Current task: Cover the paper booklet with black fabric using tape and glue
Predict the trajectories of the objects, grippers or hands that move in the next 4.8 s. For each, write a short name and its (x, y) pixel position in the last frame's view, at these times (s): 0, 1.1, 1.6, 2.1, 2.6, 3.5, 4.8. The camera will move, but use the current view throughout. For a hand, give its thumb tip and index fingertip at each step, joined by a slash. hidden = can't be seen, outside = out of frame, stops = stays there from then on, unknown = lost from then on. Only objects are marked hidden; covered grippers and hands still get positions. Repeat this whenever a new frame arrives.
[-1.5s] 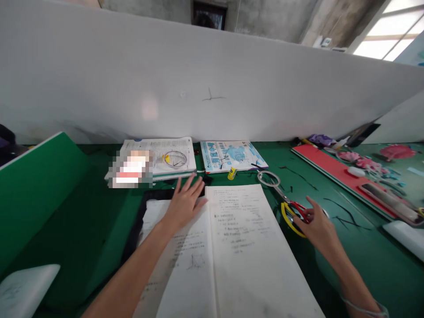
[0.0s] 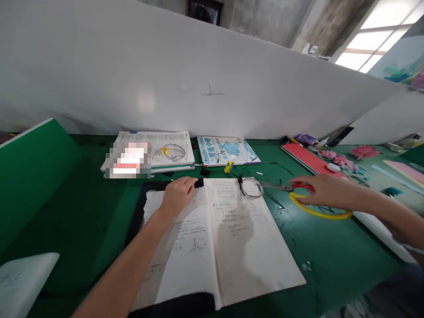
red and yellow handled scissors: (297, 192) (234, 214) (224, 217) (251, 217) (274, 229) outside outside
thin white tape roll: (251, 187) (266, 175) stops
left hand: (191, 184)/(197, 181) (208, 192)/(206, 199) (196, 183)/(198, 180) (195, 180)/(199, 179) (155, 213)/(156, 200) (205, 296)/(210, 302) (204, 285)/(206, 293)
right hand: (295, 196)/(292, 183) (230, 205)/(222, 215) (218, 210)/(213, 216) (246, 220)/(244, 212) (275, 238)/(274, 221) outside outside

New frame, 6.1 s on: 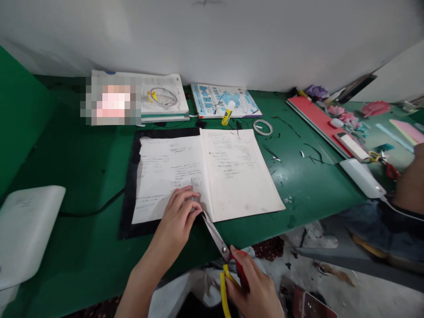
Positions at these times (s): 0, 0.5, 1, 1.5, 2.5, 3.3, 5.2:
red and yellow handled scissors: (227, 258) (227, 257) (228, 259) (236, 255) (225, 248) (225, 246) hidden
right hand: (231, 274)/(231, 249) (231, 275)/(230, 251) (232, 275)/(231, 252) (239, 270)/(241, 244) (229, 260)/(231, 239) (229, 258)/(231, 237) unknown

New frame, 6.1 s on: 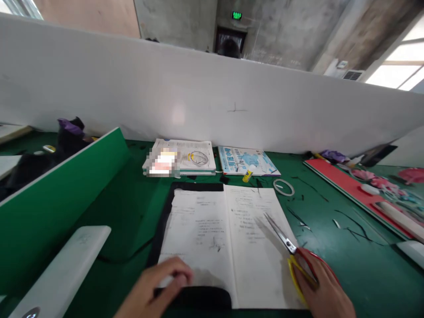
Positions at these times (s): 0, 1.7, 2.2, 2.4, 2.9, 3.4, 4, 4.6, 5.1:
red and yellow handled scissors: (292, 251) (287, 228) stops
yellow glue stick: (248, 176) (248, 176) (248, 176) (248, 176) (246, 177) (227, 182) (218, 200) (238, 179) (232, 176)
left hand: (177, 262)/(186, 266) (237, 227)/(234, 206) (237, 229)/(233, 207) unknown

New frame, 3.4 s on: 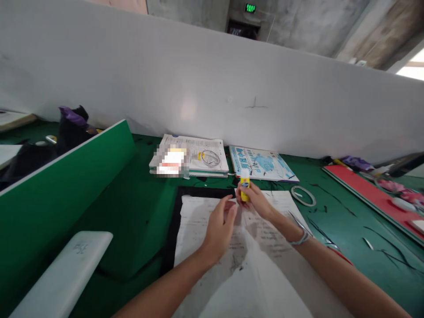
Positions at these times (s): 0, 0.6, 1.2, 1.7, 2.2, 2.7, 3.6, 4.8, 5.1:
yellow glue stick: (244, 186) (235, 208) (257, 184) (249, 180) (252, 180) (254, 178) (257, 180) (246, 192) (246, 193)
left hand: (237, 208)/(235, 199) (242, 210)/(234, 209) (248, 231)/(249, 218) (244, 222)/(242, 202) (242, 215)/(236, 197) (244, 218)/(238, 197) (244, 215)/(238, 198) (239, 211)/(232, 196) (236, 209)/(232, 196)
right hand: (240, 185)/(239, 189) (231, 216)/(235, 213) (257, 176)/(257, 178) (249, 182)/(250, 178) (252, 181)/(252, 177) (253, 180)/(253, 177) (256, 179)/(255, 177) (244, 192)/(244, 192) (243, 194)/(243, 194)

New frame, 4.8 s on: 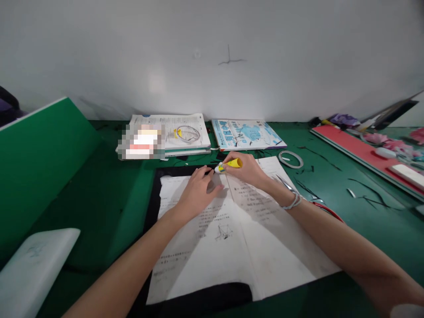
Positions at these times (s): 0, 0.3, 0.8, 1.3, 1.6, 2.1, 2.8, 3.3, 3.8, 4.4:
yellow glue stick: (228, 165) (227, 166) (227, 165) (239, 148) (246, 144) (246, 145) (223, 172) (222, 172) (222, 172) (224, 178)
left hand: (221, 185)/(214, 172) (219, 184)/(215, 172) (215, 182)/(216, 172) (215, 179)/(215, 170) (224, 188)/(225, 168) (227, 190)/(227, 168) (221, 180)/(218, 167) (223, 176)/(218, 179) (160, 137)/(158, 137) (217, 177)/(212, 191)
right hand: (224, 165)/(225, 165) (223, 167)/(224, 167) (222, 166)/(226, 168) (237, 147)/(239, 150) (245, 139)/(249, 143) (244, 140)/(246, 144) (231, 166)/(218, 168) (234, 164)/(212, 157) (234, 158)/(212, 157) (229, 172)/(209, 165)

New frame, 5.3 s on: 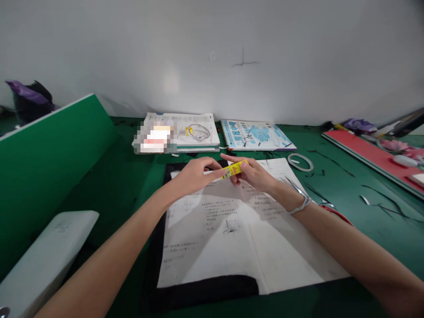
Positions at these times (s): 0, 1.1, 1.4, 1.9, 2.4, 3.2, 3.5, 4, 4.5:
yellow glue stick: (231, 170) (230, 169) (227, 169) (202, 172) (190, 165) (173, 177) (188, 174) (195, 179) (204, 179)
left hand: (226, 168)/(222, 171) (185, 161)/(185, 158) (176, 172)/(177, 168) (170, 171)/(173, 175) (168, 172)/(171, 175) (156, 195)/(152, 202) (169, 214)/(163, 217) (165, 213)/(165, 220) (145, 207)/(150, 204)
right hand: (239, 161)/(220, 156) (239, 154)/(222, 159) (230, 165)/(221, 164) (205, 176)/(197, 167) (192, 169)/(188, 164) (183, 170)/(172, 183) (195, 168)/(183, 181) (203, 172)/(186, 184) (210, 173)/(191, 181)

